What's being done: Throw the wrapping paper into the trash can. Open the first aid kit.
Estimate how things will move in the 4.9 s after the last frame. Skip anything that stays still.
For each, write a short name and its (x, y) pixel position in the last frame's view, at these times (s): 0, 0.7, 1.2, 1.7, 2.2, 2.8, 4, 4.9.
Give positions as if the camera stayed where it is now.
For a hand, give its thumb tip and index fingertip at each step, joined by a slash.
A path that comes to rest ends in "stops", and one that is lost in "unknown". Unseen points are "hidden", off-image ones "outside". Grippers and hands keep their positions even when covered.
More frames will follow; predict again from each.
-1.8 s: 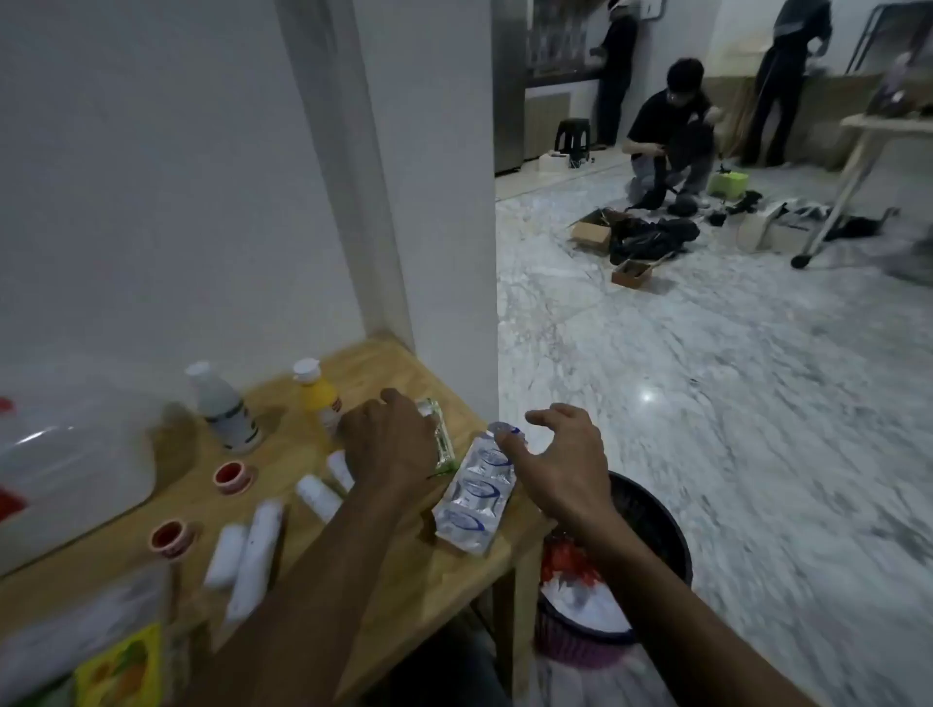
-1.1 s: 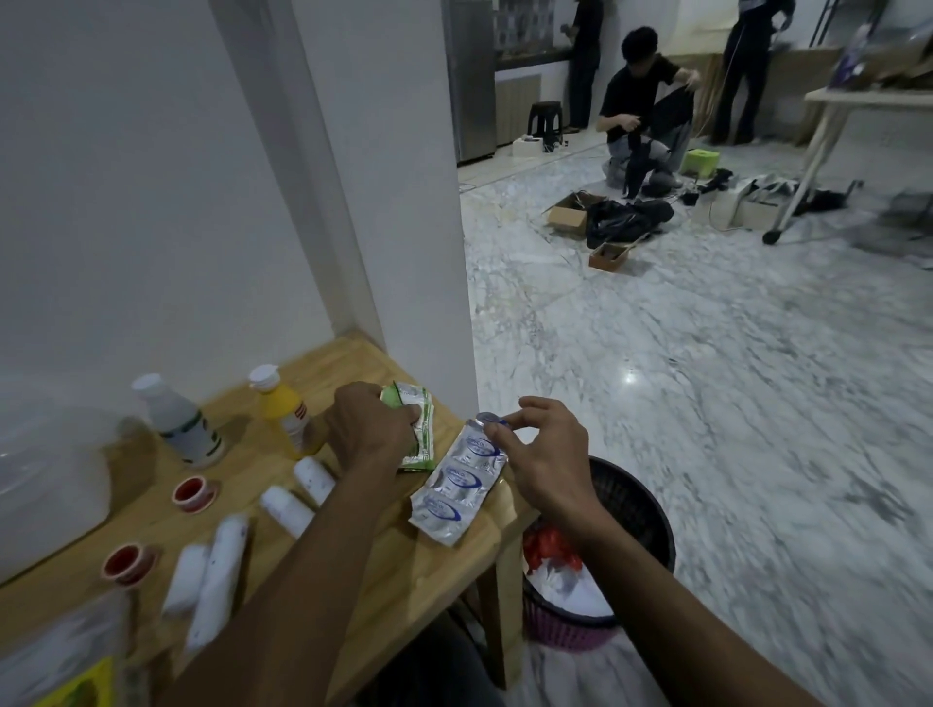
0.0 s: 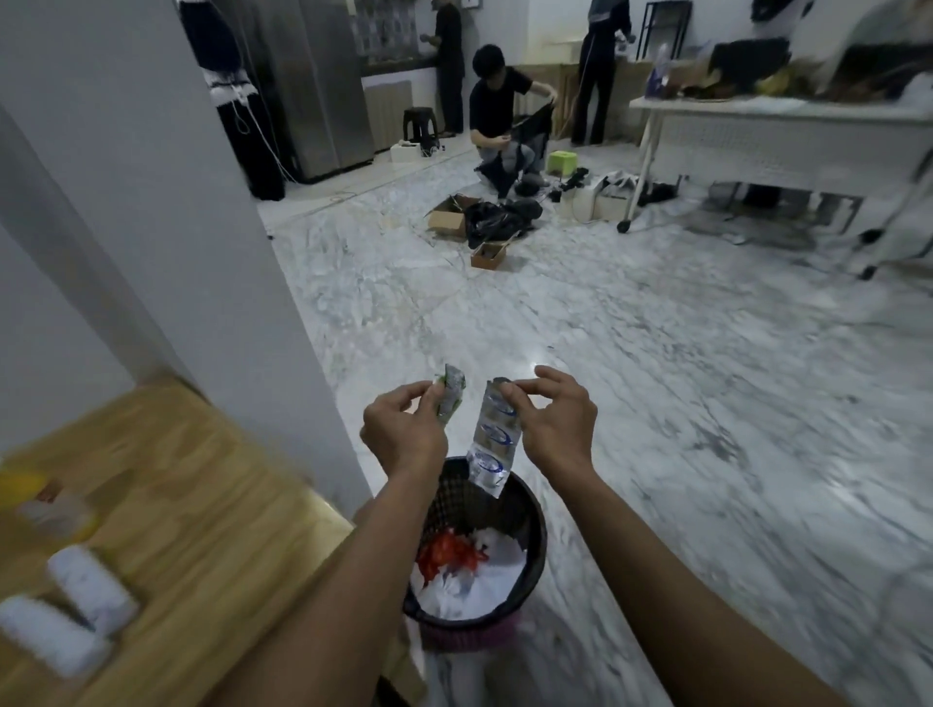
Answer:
green and white sachet wrapper: (450, 392) (462, 503) (469, 563) stops
silver and blue foil pill strip: (496, 436) (494, 518) (487, 583) (487, 583) (487, 583) hidden hidden hidden
left hand: (436, 382)/(429, 383) (454, 476)/(446, 473) (446, 481)/(427, 475) (431, 413)/(427, 418) outside/(14, 585) unknown
right hand: (505, 379)/(507, 385) (485, 474)/(492, 474) (472, 474)/(490, 464) (498, 401)/(493, 409) (186, 459)/(159, 495) outside outside outside

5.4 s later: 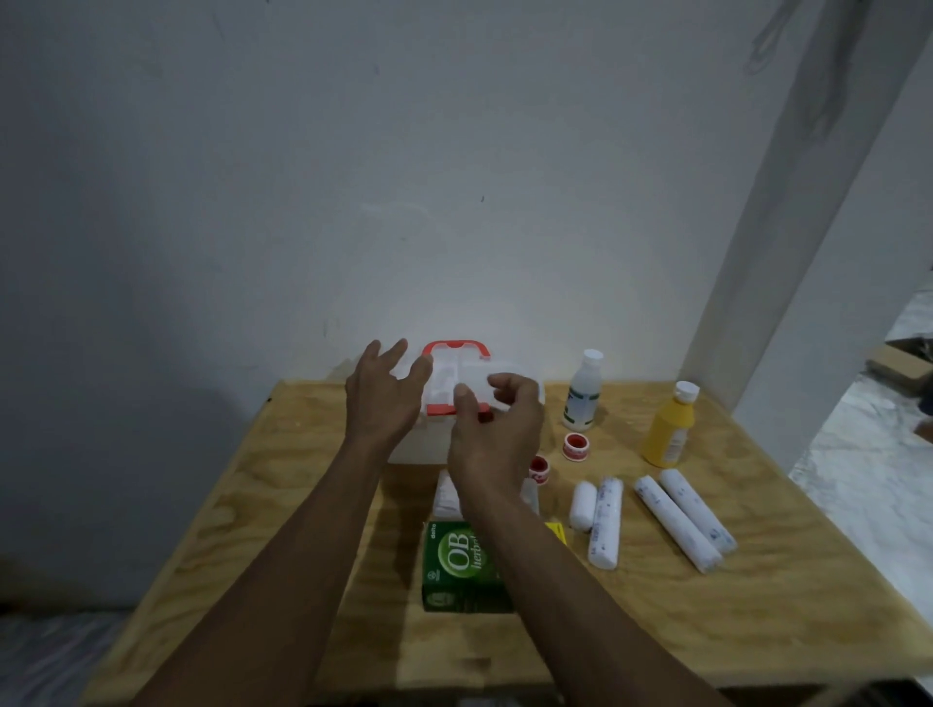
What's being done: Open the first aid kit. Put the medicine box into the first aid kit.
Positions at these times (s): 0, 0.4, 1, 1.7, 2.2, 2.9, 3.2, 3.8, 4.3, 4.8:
translucent first aid kit with red latch: (458, 405) (457, 405) (458, 395) (460, 376) (460, 377) (454, 382) stops
green and yellow OB Herbal medicine box: (478, 566) (478, 566) (478, 566) (478, 566) (478, 566) (478, 566) (478, 566) (495, 563) (544, 405) (518, 362)
left hand: (425, 350)/(401, 335) (427, 349)/(402, 334) (384, 326)/(356, 324) (430, 368)/(387, 351) (430, 369)/(388, 351) (429, 370)/(389, 356) (429, 368)/(389, 363) (427, 370)/(390, 362) (425, 371)/(390, 359) (430, 369)/(391, 354)
right hand: (467, 380)/(492, 373) (457, 399)/(464, 388) (465, 326)/(471, 317) (468, 230)/(470, 208) (467, 233)/(471, 222) (493, 249)/(500, 222) (517, 385)/(516, 354) (512, 598)/(511, 508) (560, 416)/(558, 361) (520, 358)/(521, 317)

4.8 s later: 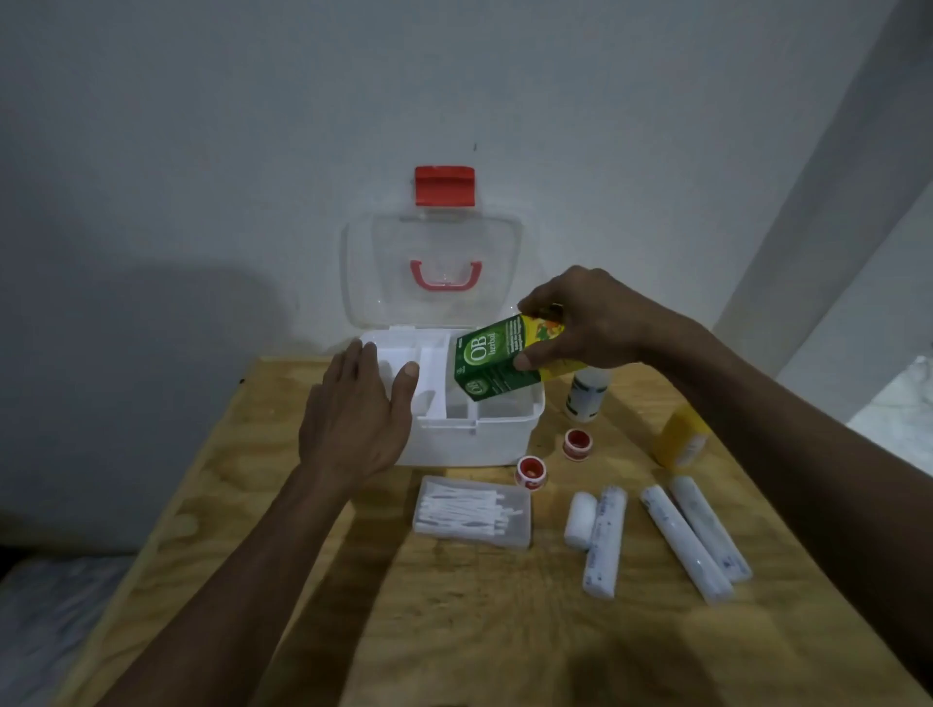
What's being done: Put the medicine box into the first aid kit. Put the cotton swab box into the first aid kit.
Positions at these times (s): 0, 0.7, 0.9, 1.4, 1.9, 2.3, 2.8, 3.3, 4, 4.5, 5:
green and yellow OB Herbal medicine box: (513, 354) (481, 389) (475, 397) (474, 401) (461, 403) stops
clear cotton swab box: (472, 512) (472, 512) (472, 512) (472, 512) (472, 512) (472, 512) (472, 512) (472, 510) (489, 512) (532, 351) (498, 356)
right hand: (515, 355)/(519, 300) (461, 399)/(464, 353) (469, 412)/(470, 371) (469, 365)/(454, 344) (432, 347)/(441, 319) (440, 351)/(441, 319) (443, 349)/(447, 317) (487, 530)/(499, 479) (502, 543)/(509, 471) (547, 376)/(563, 318) (504, 371)/(510, 321)

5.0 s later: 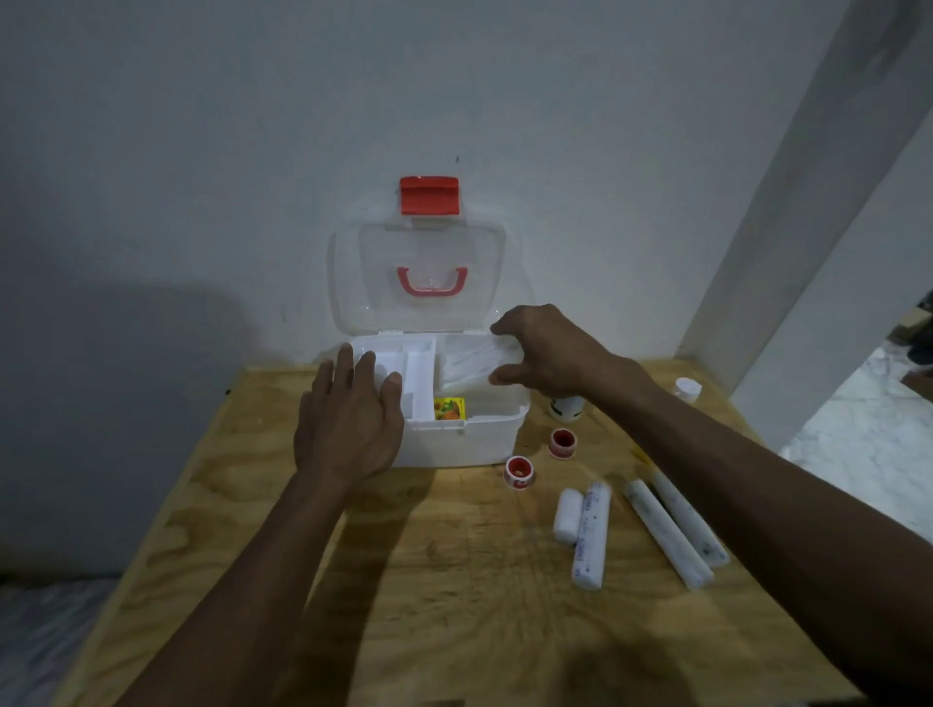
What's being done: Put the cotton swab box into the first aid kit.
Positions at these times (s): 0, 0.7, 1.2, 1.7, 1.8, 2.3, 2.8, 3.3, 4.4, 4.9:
clear cotton swab box: (484, 360) (465, 377) (456, 376) (458, 376) (458, 377) (460, 381) (460, 383) hidden hidden hidden
left hand: (390, 377)/(367, 353) (391, 378)/(367, 351) (392, 377)/(367, 350) (392, 376)/(368, 351) (392, 377)/(367, 351) (395, 378)/(370, 351) (393, 378)/(369, 350) (398, 369)/(365, 345) (533, 481)/(530, 470) (526, 487)/(523, 483)
right hand: (491, 375)/(495, 326) (458, 398)/(462, 353) (458, 369)/(457, 340) (437, 353)/(444, 334) (430, 350)/(439, 335) (429, 341)/(443, 330) (420, 350)/(425, 333) (435, 328)/(433, 318) (548, 444)/(553, 439) (557, 446)/(561, 454)

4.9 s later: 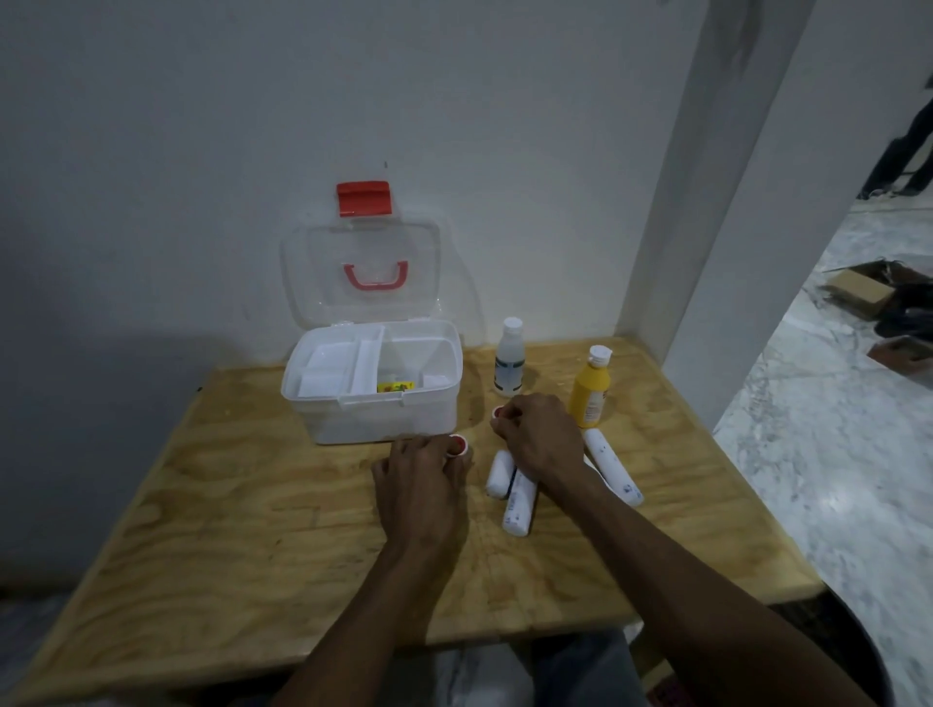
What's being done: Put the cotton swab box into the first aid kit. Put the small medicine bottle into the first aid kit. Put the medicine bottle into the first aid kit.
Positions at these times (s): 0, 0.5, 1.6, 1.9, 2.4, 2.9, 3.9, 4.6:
small red and white tape roll: (456, 446) (331, 371) (319, 354) stops
small red and white tape roll: (500, 417) (411, 338) (338, 346) stops
white medicine bottle with green label: (509, 357) (509, 357) (509, 357) (509, 357) (509, 357) (509, 357) (525, 342) (396, 303)
yellow medicine bottle with white cap: (590, 388) (590, 388) (590, 388) (590, 388) (589, 388) (588, 389) (596, 346) (441, 308)
left hand: (461, 450)/(460, 447) (336, 376)/(332, 370) (325, 348)/(312, 350) (321, 349)/(310, 341) (470, 341)/(455, 309) (529, 344)/(513, 318) (531, 302)/(518, 283) (401, 258)/(388, 247)
right hand: (492, 414)/(499, 422) (406, 340)/(416, 350) (328, 341)/(340, 337) (329, 338)/(338, 331) (554, 315)/(560, 301) (596, 358)/(611, 341) (605, 309)/(616, 295) (439, 262)/(447, 255)

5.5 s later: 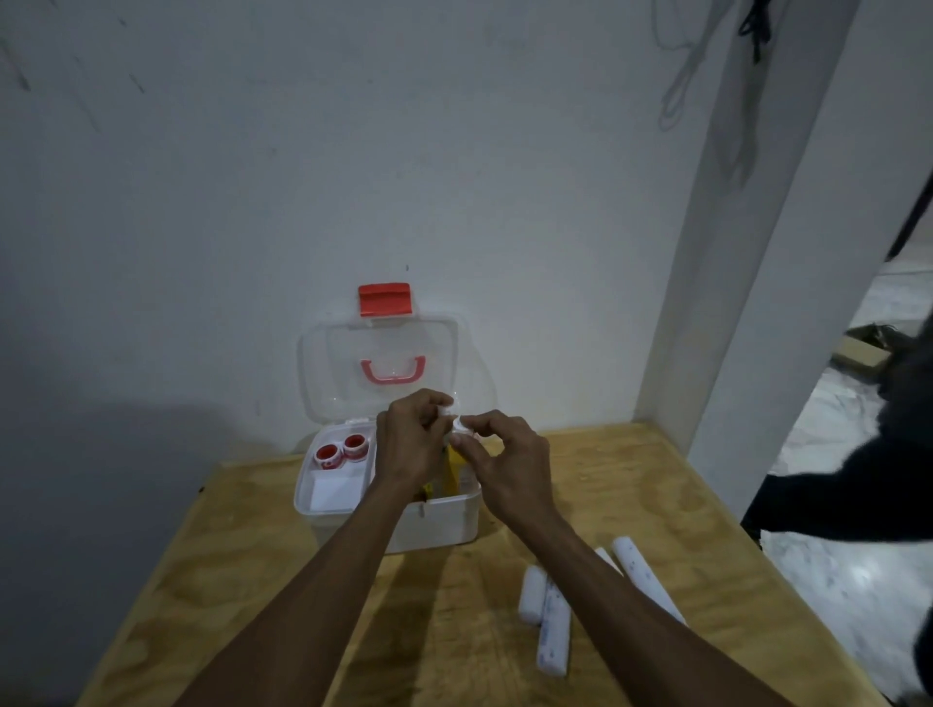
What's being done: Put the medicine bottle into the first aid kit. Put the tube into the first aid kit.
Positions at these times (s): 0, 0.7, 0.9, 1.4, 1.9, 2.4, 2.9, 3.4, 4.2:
short white gauze roll: (532, 593) (532, 593) (532, 593) (532, 593) (535, 593) (533, 594) (518, 577) (343, 476) (348, 481)
long white gauze roll: (555, 624) (555, 624) (555, 624) (555, 624) (559, 619) (570, 620) (572, 580) (429, 465) (377, 462)
left hand: (443, 416)/(451, 401) (440, 426)/(447, 410) (431, 431)/(444, 410) (495, 499)/(489, 477) (542, 585)/(534, 555) (545, 582)/(537, 561) (531, 580)/(518, 552) (349, 487)/(339, 460) (345, 481)/(343, 461)
right hand: (454, 433)/(459, 425) (449, 448)/(452, 435) (453, 448)/(457, 434) (565, 527)/(575, 510) (566, 596)/(574, 580) (571, 584)/(583, 591) (573, 570)/(574, 577) (425, 468)/(436, 461) (370, 439)/(389, 432)

